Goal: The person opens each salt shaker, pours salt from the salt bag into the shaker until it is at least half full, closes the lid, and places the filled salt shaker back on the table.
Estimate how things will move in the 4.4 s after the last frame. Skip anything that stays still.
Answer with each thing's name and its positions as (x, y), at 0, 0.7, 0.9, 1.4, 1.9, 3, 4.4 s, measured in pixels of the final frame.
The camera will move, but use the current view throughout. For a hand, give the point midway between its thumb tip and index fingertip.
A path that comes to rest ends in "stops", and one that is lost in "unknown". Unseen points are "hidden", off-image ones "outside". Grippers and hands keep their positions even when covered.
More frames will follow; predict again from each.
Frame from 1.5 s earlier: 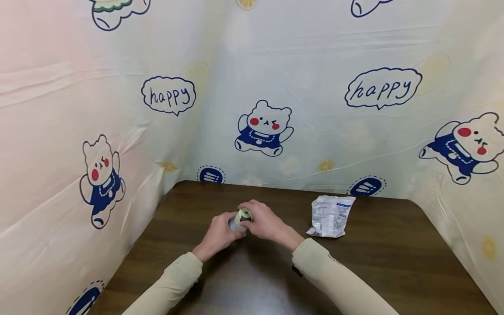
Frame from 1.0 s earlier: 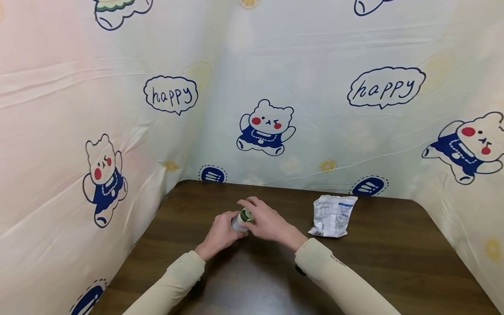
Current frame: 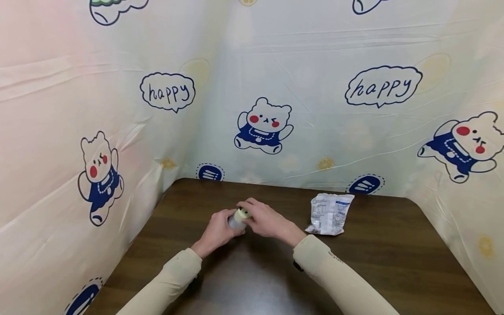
right hand: (232, 214) (231, 214) (231, 214) (230, 215) (233, 212) (232, 216) (289, 242)

